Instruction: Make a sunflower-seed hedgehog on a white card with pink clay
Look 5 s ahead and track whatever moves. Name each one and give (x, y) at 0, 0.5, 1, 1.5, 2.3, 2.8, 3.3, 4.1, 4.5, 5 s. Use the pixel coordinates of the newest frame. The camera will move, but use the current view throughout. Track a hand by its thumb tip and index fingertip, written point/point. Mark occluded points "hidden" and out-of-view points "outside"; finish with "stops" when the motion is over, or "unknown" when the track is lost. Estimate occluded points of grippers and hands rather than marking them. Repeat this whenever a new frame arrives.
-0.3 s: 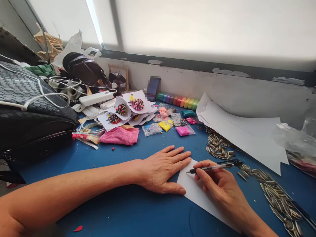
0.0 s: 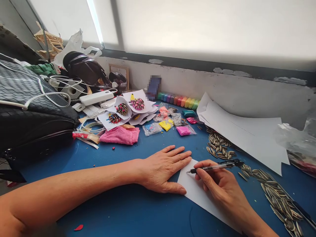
black and clear pen: (216, 167) (215, 166) (219, 168) (231, 166) (226, 167) (227, 168) (227, 170) (215, 177) (204, 182) (204, 182)
right hand: (196, 167)/(193, 169) (197, 167)/(194, 170) (202, 165)/(199, 170) (211, 162)/(205, 167) (208, 163)/(203, 169) (208, 163)/(201, 161) (207, 163)/(201, 160) (207, 166)/(201, 153) (199, 173)/(190, 159) (202, 175)/(191, 159)

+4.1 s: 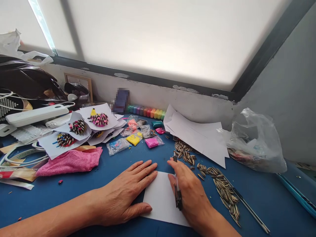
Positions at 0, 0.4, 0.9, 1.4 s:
black and clear pen: (177, 183) (168, 192) (168, 192) (186, 174)
right hand: (170, 173)/(165, 162) (163, 183)/(155, 171) (166, 185)/(155, 171) (170, 171)/(165, 160)

